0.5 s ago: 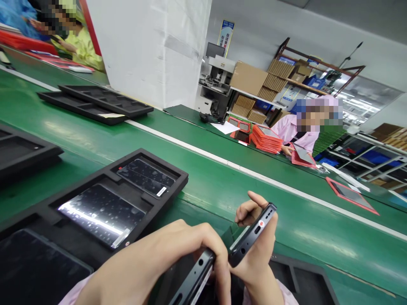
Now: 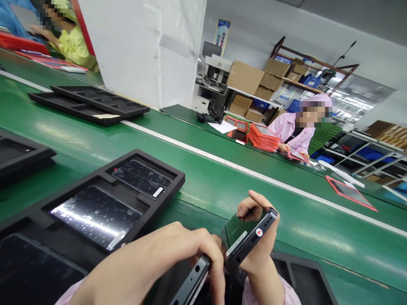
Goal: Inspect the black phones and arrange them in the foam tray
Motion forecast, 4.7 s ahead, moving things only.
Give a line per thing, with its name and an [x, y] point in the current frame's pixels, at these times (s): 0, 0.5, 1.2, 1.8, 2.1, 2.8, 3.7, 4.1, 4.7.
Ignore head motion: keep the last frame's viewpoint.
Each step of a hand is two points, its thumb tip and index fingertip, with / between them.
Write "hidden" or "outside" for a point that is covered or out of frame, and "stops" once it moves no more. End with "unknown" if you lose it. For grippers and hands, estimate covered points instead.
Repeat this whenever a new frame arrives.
black phone with red round sticker: [247, 231] [248, 231] [262, 216] [263, 213] [260, 211] [260, 210] [258, 216] [258, 221] [262, 225]
black phone: hidden hidden [197, 271] [201, 271] [207, 272] [211, 276] [208, 276] [208, 277] [210, 280]

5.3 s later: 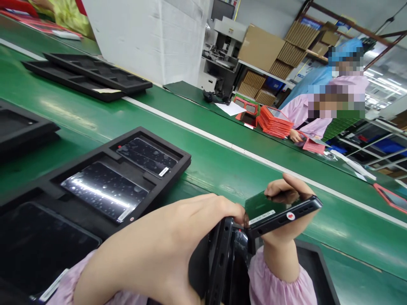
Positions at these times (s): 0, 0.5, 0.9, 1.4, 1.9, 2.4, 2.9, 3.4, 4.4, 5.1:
black phone with red round sticker: [280, 212] [279, 211] [274, 209] [270, 212] [268, 215] [266, 214] [264, 215] [263, 215] [251, 204] [250, 201]
black phone: [219, 260] [219, 259] [218, 259] [218, 257] [217, 257] [217, 257] [216, 258] [216, 258] [212, 256] [211, 256]
left hand: [221, 303]/[247, 233] [208, 302]/[243, 229] [211, 300]/[241, 225] outside/[243, 225] [221, 291]/[241, 229] [217, 289]/[241, 231] [217, 286]/[239, 232] [219, 291]/[240, 235] outside/[232, 229] [216, 304]/[235, 225]
right hand: [291, 196]/[278, 172] [294, 196]/[276, 171] [272, 193]/[274, 168] [229, 202]/[274, 168] [226, 202]/[274, 169] [224, 203]/[271, 170] [221, 209]/[264, 170] [218, 209]/[263, 169] [217, 213]/[250, 169] [229, 208]/[252, 170]

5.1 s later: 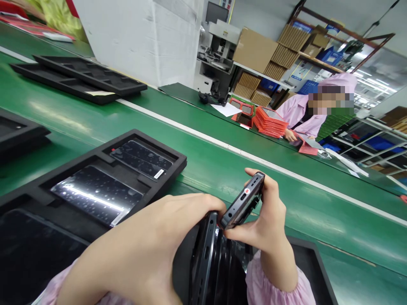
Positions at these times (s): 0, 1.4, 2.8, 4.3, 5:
black phone with red round sticker: [243, 201] [259, 203] [249, 217] [254, 230] [251, 218]
black phone: [204, 257] [199, 256] [203, 221] [209, 254] [208, 254]
left hand: outside/[228, 224] outside/[228, 220] [253, 228]/[271, 194] [232, 244]/[256, 225] [235, 240]/[255, 222]
right hand: [223, 208]/[244, 169] [233, 210]/[255, 171] [228, 230]/[238, 200] [234, 224]/[234, 203] [235, 214]/[228, 198]

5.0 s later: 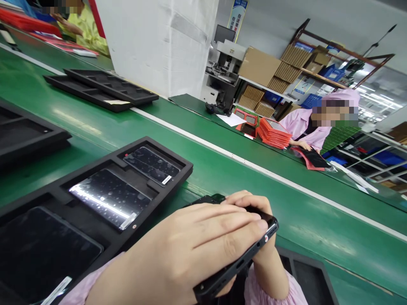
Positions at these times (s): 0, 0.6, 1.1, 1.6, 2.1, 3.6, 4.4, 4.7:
black phone with red round sticker: [258, 227] [252, 214] [249, 223] [249, 204] [247, 205] [257, 243] [255, 236] [252, 232]
black phone: [219, 258] [207, 219] [223, 245] [214, 224] [218, 233] [207, 254] stops
left hand: [244, 246]/[263, 231] [232, 253]/[266, 232] [241, 245]/[248, 191] [215, 209]/[217, 164] [222, 214]/[230, 172] [208, 240]/[218, 254] [203, 237]/[212, 250] [204, 239]/[214, 250]
right hand: [243, 223]/[236, 207] [244, 215]/[234, 201] [243, 220]/[235, 209] [264, 186]/[259, 197] [256, 187]/[255, 200] [259, 235]/[257, 243] [250, 245]/[249, 234] [249, 242]/[249, 233]

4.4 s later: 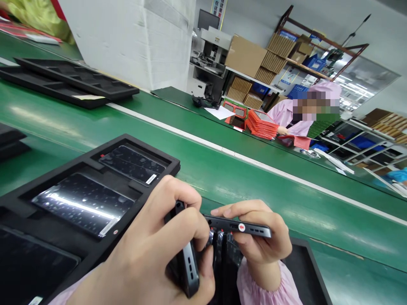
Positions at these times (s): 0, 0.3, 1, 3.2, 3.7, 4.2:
black phone with red round sticker: [238, 227] [236, 223] [240, 240] outside outside hidden
black phone: [184, 250] [184, 252] [182, 257] hidden hidden [133, 222]
left hand: [184, 235]/[190, 249] [185, 237]/[192, 249] [186, 251]/[187, 272] unknown
right hand: [230, 238]/[231, 227] [230, 235]/[231, 226] [240, 230]/[233, 244] [16, 133]/[32, 136] [13, 137]/[26, 133] [256, 265]/[261, 257]

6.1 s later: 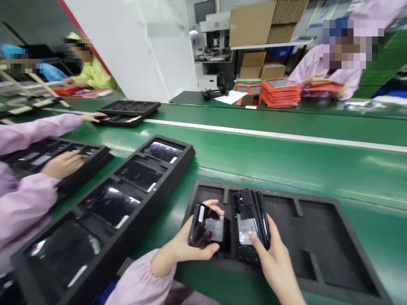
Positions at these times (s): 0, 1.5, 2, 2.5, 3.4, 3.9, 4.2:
black phone: [207, 227] [229, 223] [223, 225] [225, 216] [225, 212] stops
stack of black phones: [251, 224] [240, 217] [221, 203] [221, 188] [228, 196] stops
left hand: [218, 243]/[217, 203] [237, 187]/[239, 183] [232, 192]/[240, 182] [238, 212]/[241, 186] [232, 213]/[241, 186] [232, 193]/[242, 187] [230, 190]/[241, 188]
right hand: [249, 226]/[255, 211] [232, 246]/[248, 210] [231, 206]/[239, 178] [226, 217]/[234, 179] [237, 179]/[228, 186] [234, 179]/[227, 186] [238, 178]/[228, 186]

